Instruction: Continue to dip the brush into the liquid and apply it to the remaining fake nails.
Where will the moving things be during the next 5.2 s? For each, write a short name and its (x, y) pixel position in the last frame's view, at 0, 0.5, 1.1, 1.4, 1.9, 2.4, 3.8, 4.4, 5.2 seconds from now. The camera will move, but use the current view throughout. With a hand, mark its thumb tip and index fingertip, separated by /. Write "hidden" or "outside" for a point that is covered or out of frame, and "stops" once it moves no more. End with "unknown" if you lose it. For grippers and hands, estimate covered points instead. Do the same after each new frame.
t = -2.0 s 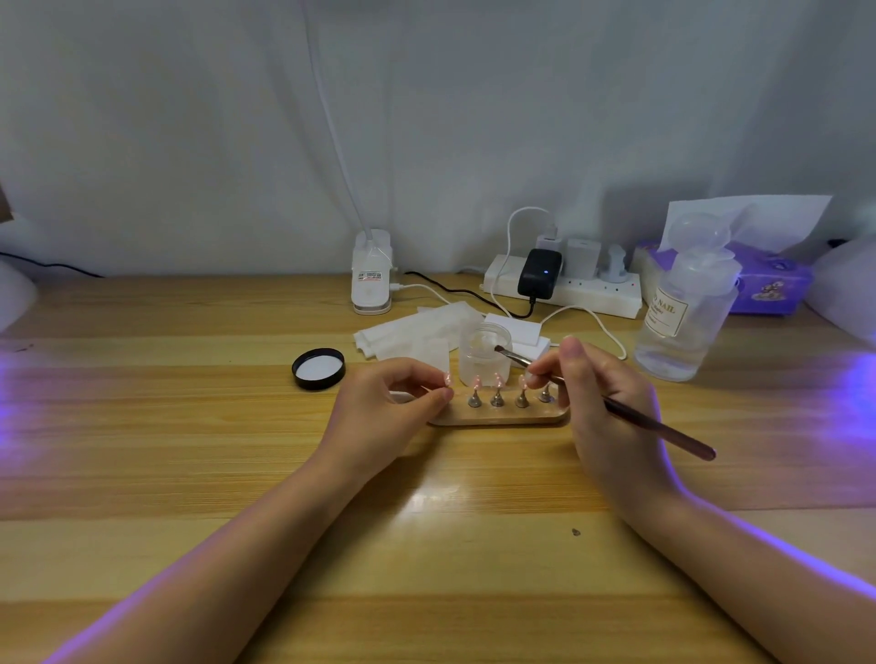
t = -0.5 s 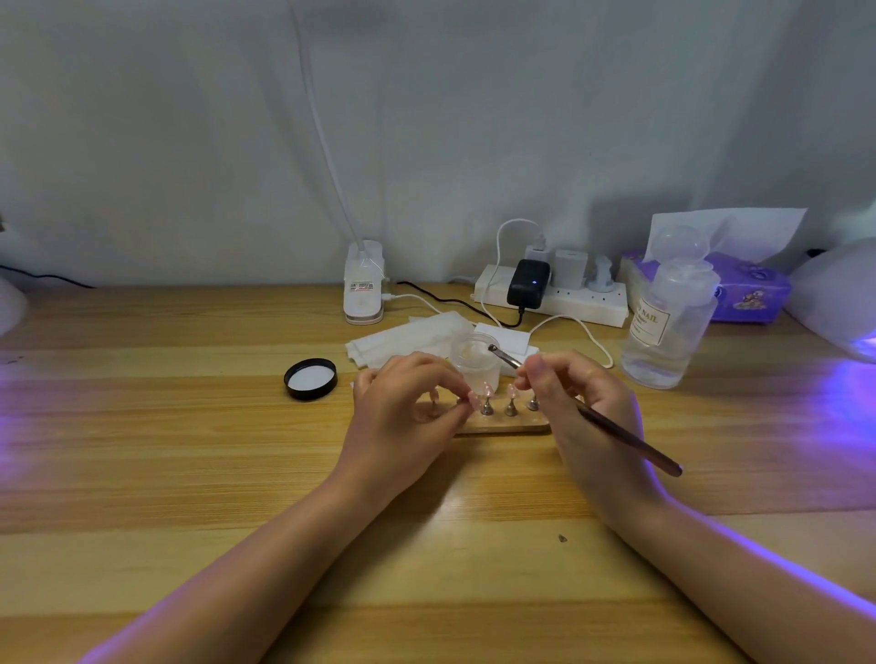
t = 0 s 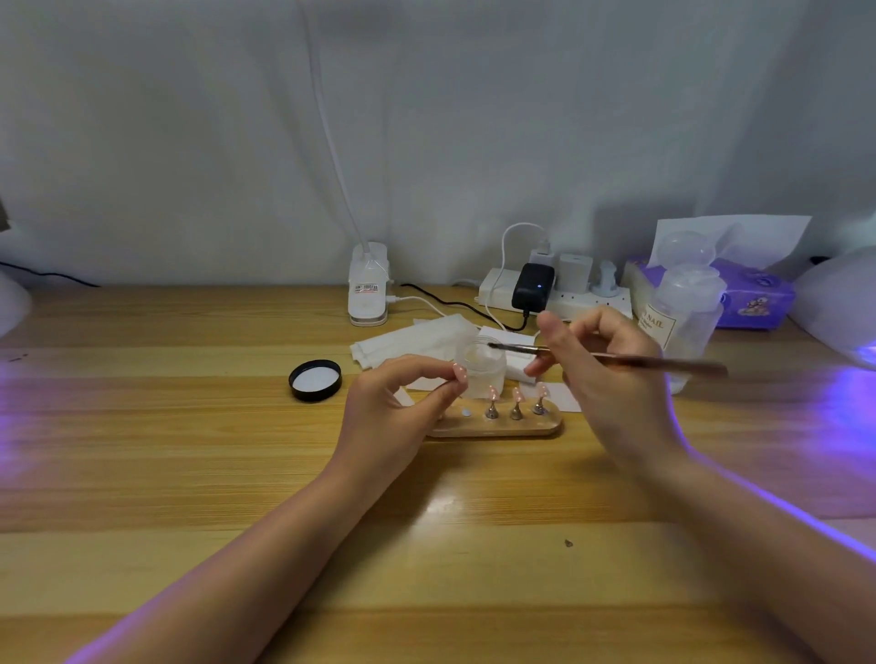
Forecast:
brown-handled nail brush: (609, 359) (502, 311) (565, 292) (590, 299) (585, 414) (588, 435) (581, 431) (586, 434) (576, 435)
right hand: (549, 315)/(553, 342) (449, 308)/(486, 331) (517, 265)/(534, 298) (546, 270)/(555, 301) (546, 354)/(506, 370) (549, 365)/(498, 402) (553, 362)/(501, 388) (550, 364)/(496, 402) (541, 367)/(492, 392)

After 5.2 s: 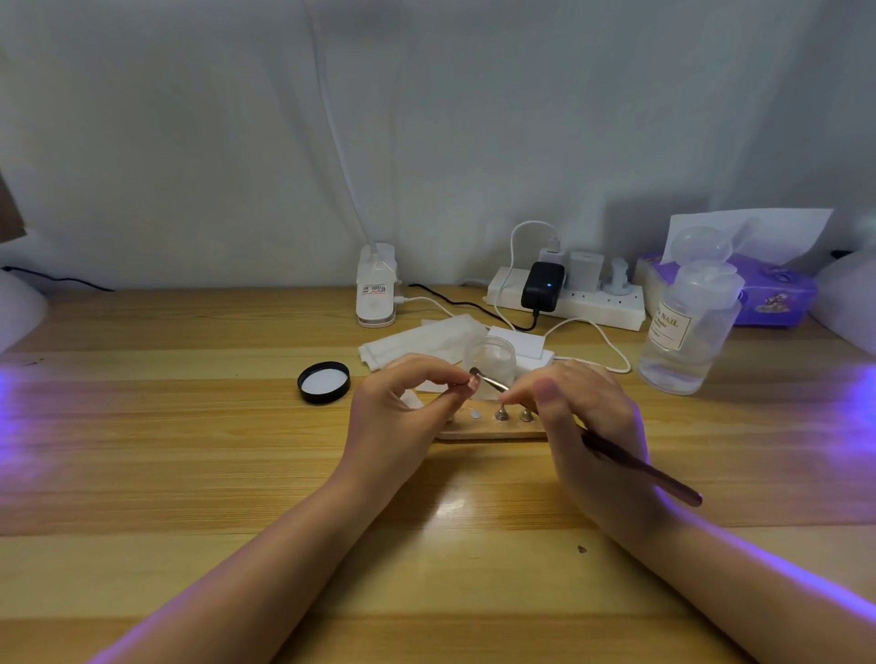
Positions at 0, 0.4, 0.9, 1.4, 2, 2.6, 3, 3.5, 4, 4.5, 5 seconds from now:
brown-handled nail brush: (589, 438) (585, 441) (578, 452) (588, 459) (588, 450) (583, 451) (575, 450) (593, 449) (607, 448) (595, 431) (606, 432)
right hand: (551, 369)/(502, 394) (542, 369)/(501, 395) (532, 379)/(498, 400) (534, 383)/(506, 417) (546, 375)/(503, 401) (534, 380)/(502, 408) (529, 379)/(499, 399) (553, 376)/(506, 410) (568, 371)/(510, 412) (558, 366)/(513, 395) (569, 363)/(520, 387)

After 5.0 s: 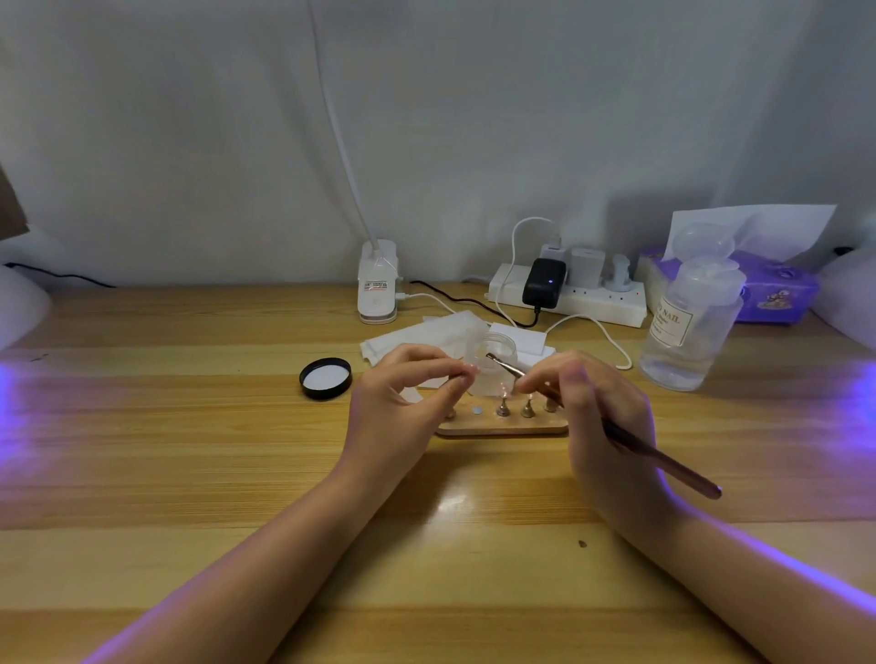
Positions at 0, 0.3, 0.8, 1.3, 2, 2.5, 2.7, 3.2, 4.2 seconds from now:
brown-handled nail brush: (606, 427) (576, 435) (600, 442) (603, 441) (592, 445) (592, 432) (594, 437) (599, 433) (606, 437)
right hand: (571, 358)/(521, 383) (538, 366)/(494, 387) (559, 368)/(507, 412) (562, 366)/(509, 406) (535, 374)/(497, 406) (547, 362)/(507, 388) (544, 366)/(500, 399) (549, 369)/(510, 393) (554, 365)/(519, 404)

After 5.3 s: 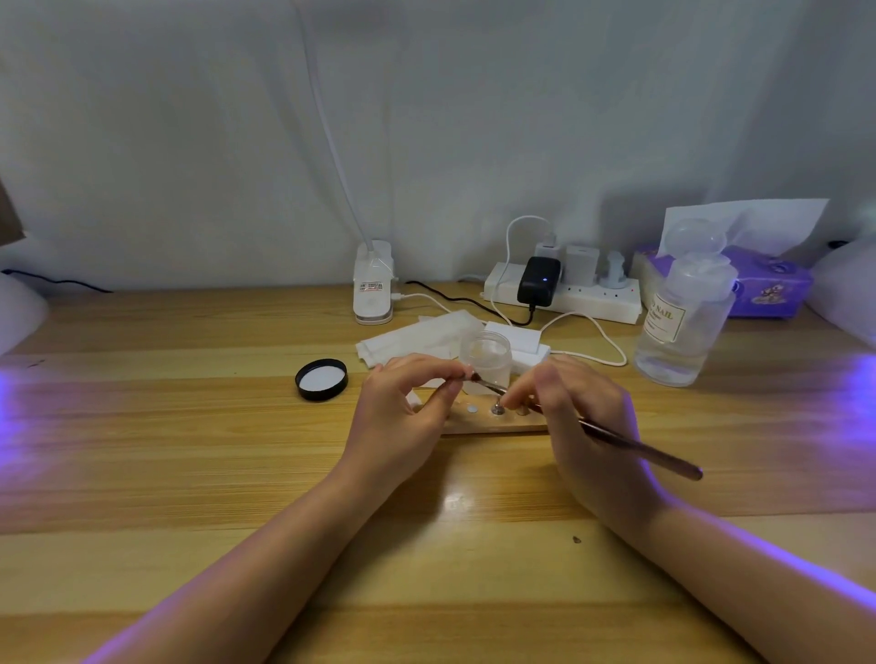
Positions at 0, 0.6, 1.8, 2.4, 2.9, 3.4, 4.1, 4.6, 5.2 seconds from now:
brown-handled nail brush: (587, 427) (598, 430) (598, 426) (589, 395) (549, 405) (533, 408) (546, 415) (542, 415) (622, 356)
pink fake nail on metal stand: (465, 374) (467, 371) (466, 372) (470, 393) (471, 399) (473, 395) (472, 402) stops
pink fake nail on metal stand: (498, 404) (498, 404) (498, 404) (498, 404) (498, 394) (499, 392) (502, 386) (494, 385) (455, 362)
left hand: (463, 378)/(478, 359) (461, 377)/(478, 356) (468, 380)/(482, 366) (475, 394)/(478, 358) (480, 404)/(473, 356) (482, 408)/(472, 355) (495, 398)/(502, 370) (490, 398)/(499, 370) (468, 366)/(475, 347)
right hand: (540, 360)/(504, 401) (547, 360)/(507, 399) (546, 363)/(505, 399) (531, 336)/(520, 354) (491, 404)/(505, 375) (479, 408)/(498, 380) (491, 390)/(502, 368) (490, 392)/(499, 365) (570, 299)/(536, 315)

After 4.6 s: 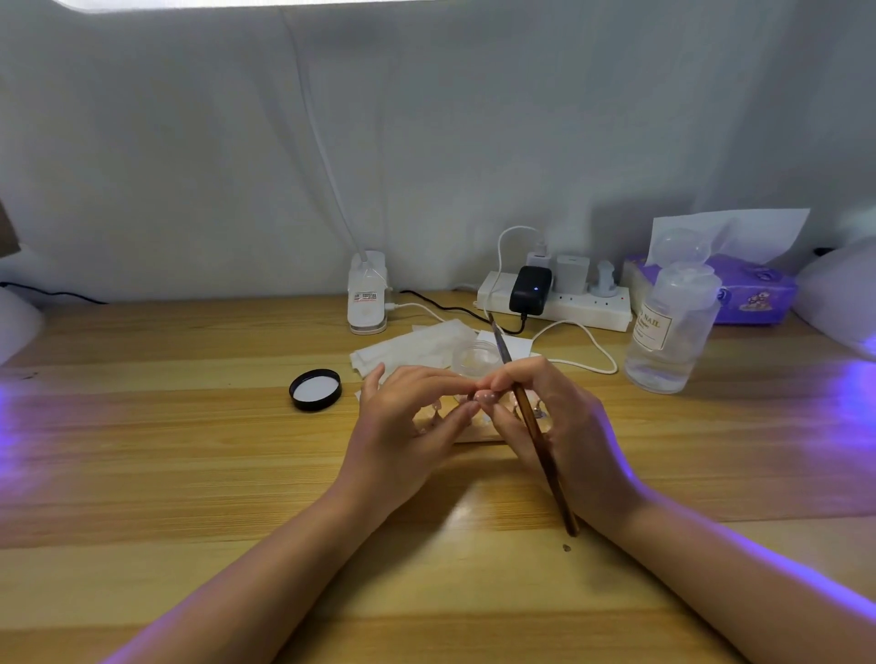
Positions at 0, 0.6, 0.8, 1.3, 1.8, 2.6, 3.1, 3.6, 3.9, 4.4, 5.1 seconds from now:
brown-handled nail brush: (531, 424) (606, 367) (580, 318) (495, 313) (556, 297) (578, 417) (578, 438) (588, 436) (577, 435) (576, 433) (584, 434)
pink fake nail on metal stand: (483, 396) (444, 373) (446, 378) (444, 372) (446, 373) (455, 378) (456, 383) (457, 386) stops
left hand: (481, 408)/(488, 380) (458, 376)/(464, 358) (462, 382)/(467, 363) (457, 381)/(459, 364) (457, 382)/(459, 365) (453, 386)/(460, 362) (451, 388)/(462, 365) (454, 389)/(464, 362) (455, 389)/(466, 369) stops
right hand: (480, 402)/(488, 375) (556, 310)/(523, 326) (526, 291)/(524, 312) (444, 319)/(478, 333) (519, 268)/(532, 298) (517, 368)/(506, 386) (531, 371)/(502, 413) (541, 369)/(509, 414) (528, 370)/(501, 412) (531, 366)/(502, 399) (544, 369)/(509, 414)

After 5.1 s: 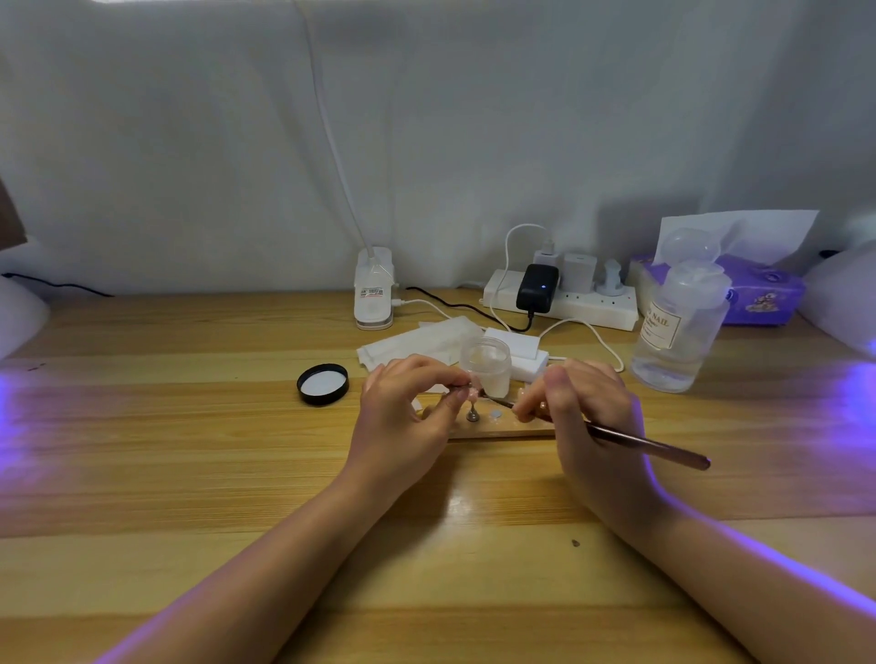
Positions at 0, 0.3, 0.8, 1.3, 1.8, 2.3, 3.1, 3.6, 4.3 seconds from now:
brown-handled nail brush: (595, 430) (584, 431) (601, 419) (589, 449) (610, 444) (582, 437) (585, 438) (600, 445) (583, 451)
right hand: (557, 364)/(519, 409) (547, 359)/(510, 398) (581, 353)/(520, 378) (552, 375)/(499, 422) (563, 369)/(514, 421) (546, 370)/(499, 414) (537, 377)/(495, 419) (548, 380)/(502, 427) (528, 385)/(489, 435)

